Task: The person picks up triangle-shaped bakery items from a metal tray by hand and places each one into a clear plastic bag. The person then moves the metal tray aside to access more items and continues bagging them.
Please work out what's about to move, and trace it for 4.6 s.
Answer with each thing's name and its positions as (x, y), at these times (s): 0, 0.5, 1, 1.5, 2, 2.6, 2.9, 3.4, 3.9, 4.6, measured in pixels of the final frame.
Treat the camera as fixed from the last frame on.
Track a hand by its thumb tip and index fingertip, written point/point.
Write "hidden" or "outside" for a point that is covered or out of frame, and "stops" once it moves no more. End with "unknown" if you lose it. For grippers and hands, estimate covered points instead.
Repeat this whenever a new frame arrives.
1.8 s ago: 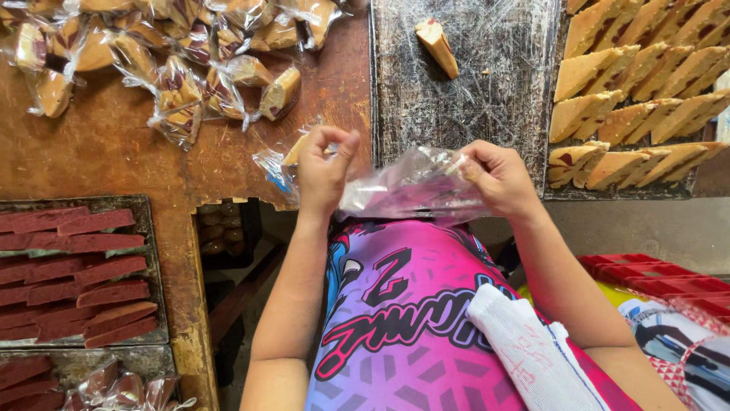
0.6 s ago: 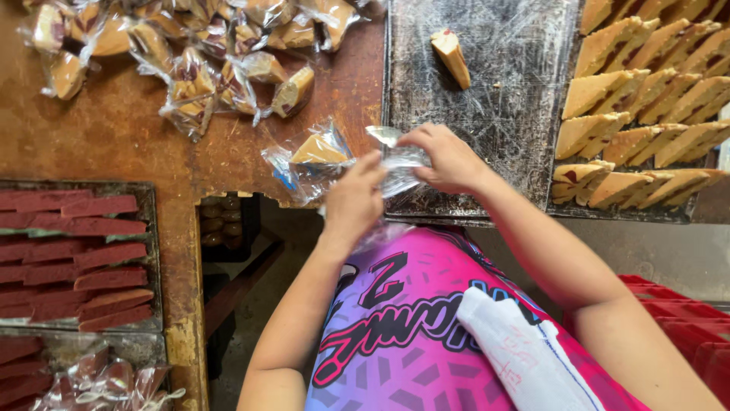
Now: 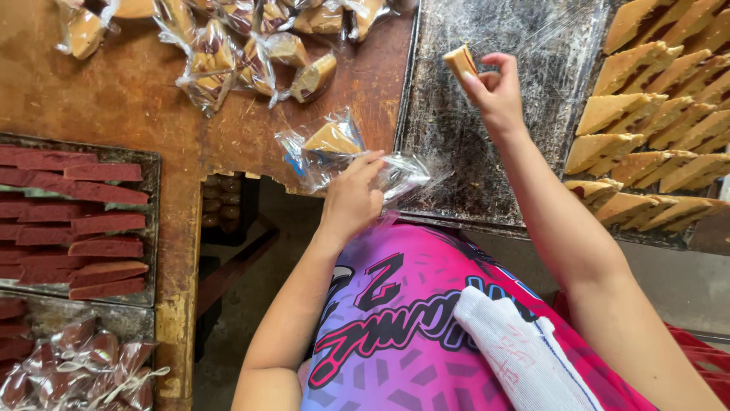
triangular yellow cake slice: (463, 70) (459, 181) (449, 201) (470, 224) (450, 223) (428, 222) (417, 222) hidden hidden hidden
clear plastic bag: (405, 178) (446, 198) (445, 197) (460, 225) (447, 200) (427, 181) (413, 218) hidden hidden hidden
scratched metal baking tray: (500, 105) (500, 105) (500, 105) (500, 105) (500, 105) (500, 105) (500, 105) (500, 105) (500, 105) (513, 79)
bunch of clear plastic bags: (379, 221) (388, 219) (398, 216) (402, 237) (407, 218) (394, 226) (388, 233) (360, 227) (383, 210) (395, 193)
left hand: (371, 186)/(383, 159) (440, 180)/(459, 147) (421, 194)/(419, 174) (433, 189)/(431, 196) (441, 190)/(443, 188) (422, 193)/(416, 182) (416, 191)/(411, 189) (378, 194)/(372, 177) (401, 205)/(389, 181) (418, 160)/(397, 157)
right hand: (469, 81)/(485, 62) (463, 181)/(472, 168) (458, 186)/(478, 191) (458, 192)/(448, 194) (465, 210)/(462, 209) (427, 175)/(425, 173) (415, 184)/(414, 192) (444, 152)/(437, 133) (455, 219)/(450, 222) (469, 205)/(461, 209)

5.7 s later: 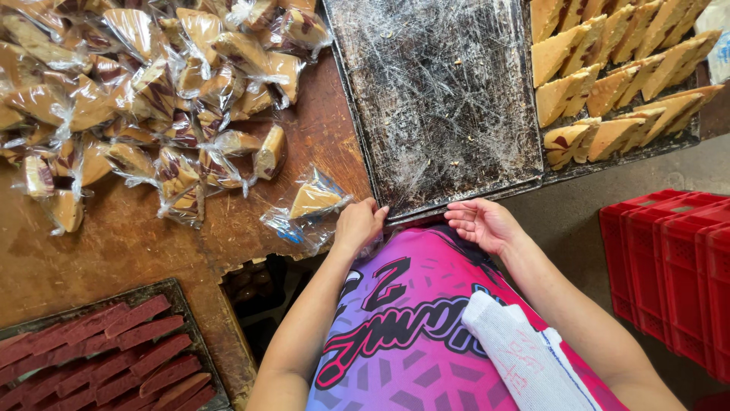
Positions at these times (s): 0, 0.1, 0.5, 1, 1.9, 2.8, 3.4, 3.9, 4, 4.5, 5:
scratched metal baking tray: (439, 89) (438, 90) (439, 88) (438, 87) (426, 88) (424, 94) (427, 94) (428, 98) (430, 93) (478, 100) (484, 103)
left hand: (386, 207)/(374, 215) (386, 207)/(374, 214) (388, 206)/(373, 219) (386, 204)/(373, 214) (385, 201)/(369, 209) (382, 203)/(369, 212) (377, 201)/(363, 210) (370, 203)/(361, 220) (372, 204)/(366, 222) (398, 212)/(391, 226) (398, 246)/(390, 240)
right hand: (468, 201)/(452, 206) (466, 203)/(449, 209) (465, 202)/(450, 208) (464, 203)/(448, 207) (526, 182)/(547, 167) (525, 165)/(525, 162) (531, 172)/(545, 157) (530, 180)/(537, 173) (529, 186)/(531, 186) (491, 198)/(479, 188) (510, 215)/(504, 198)

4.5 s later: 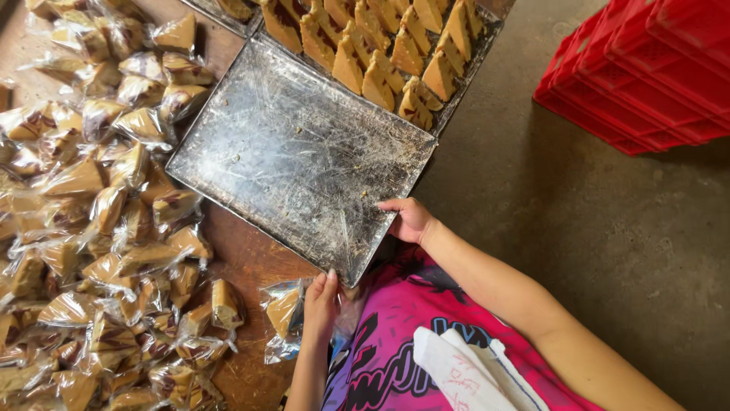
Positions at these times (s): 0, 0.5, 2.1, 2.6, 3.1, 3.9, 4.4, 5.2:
scratched metal baking tray: (306, 160) (305, 161) hidden hidden (112, 99) (264, 214) (264, 210) (238, 232)
bunch of clear plastic bags: (348, 311) hidden (197, 329) (215, 329) (229, 327) (241, 341) (274, 403) (338, 334)
left hand: (333, 273)/(339, 287) (357, 297)/(350, 296) (139, 276)/(151, 295) (152, 280)/(163, 298) (145, 281)/(159, 295) (163, 300)/(173, 305) (217, 361)/(220, 358) (319, 294)/(292, 279)

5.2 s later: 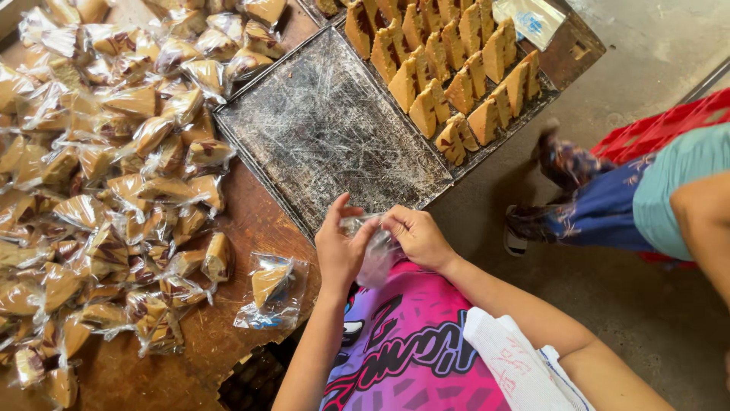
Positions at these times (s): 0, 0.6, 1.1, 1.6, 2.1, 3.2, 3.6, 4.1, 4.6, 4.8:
bunch of clear plastic bags: (374, 263) (352, 302) (359, 250) (357, 265) (320, 251) (328, 239) (323, 246) (320, 247) (344, 238) (351, 229)
clear plastic bag: (374, 234) (404, 233) (384, 227) (393, 225) (347, 213) (357, 209) (343, 212) (339, 212) (370, 202) (365, 185)
triangular yellow cake slice: (453, 148) (453, 148) (453, 148) (453, 148) (439, 145) (427, 118) (414, 117) (417, 126) (361, 152) (360, 178)
left hand: (372, 220)/(351, 199) (383, 250)/(379, 256) (366, 218)/(359, 220) (370, 237)/(391, 209) (321, 213)/(338, 186) (330, 211)/(344, 184) (321, 217)/(330, 189) (315, 218)/(325, 191) (349, 203)/(359, 175) (344, 203)/(349, 168)
right hand: (384, 224)/(385, 230) (419, 220)/(414, 206) (406, 232)/(405, 223) (396, 249)/(389, 232) (417, 161)/(426, 139) (409, 135)/(420, 128) (401, 136)/(411, 127) (418, 136)/(427, 134) (373, 186)/(375, 163) (364, 205)/(362, 181)

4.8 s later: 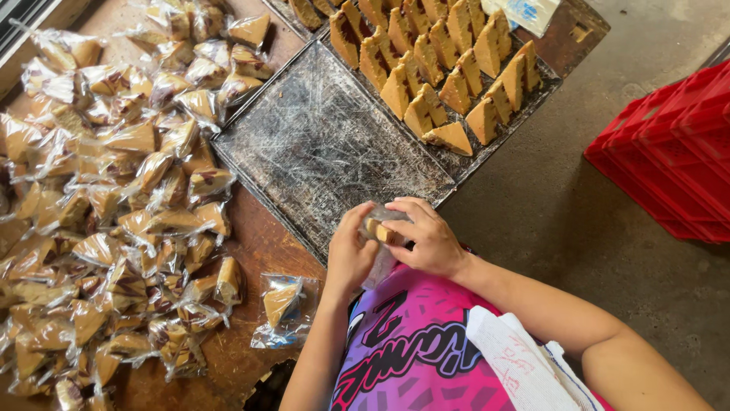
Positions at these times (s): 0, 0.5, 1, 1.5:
bunch of clear plastic bags: (379, 268) (377, 276) (375, 285) (371, 304)
clear plastic bag: (388, 223) (381, 254) (357, 217) (371, 265)
triangular yellow cake slice: (386, 232) (376, 258) (339, 208) (363, 288)
left hand: (368, 242)/(369, 206) (373, 263)/(358, 256) (363, 242)/(366, 242) (358, 255)/(369, 260)
right hand: (389, 245)/(384, 222) (394, 255)/(412, 246) (388, 232)/(383, 241) (387, 242)/(383, 248)

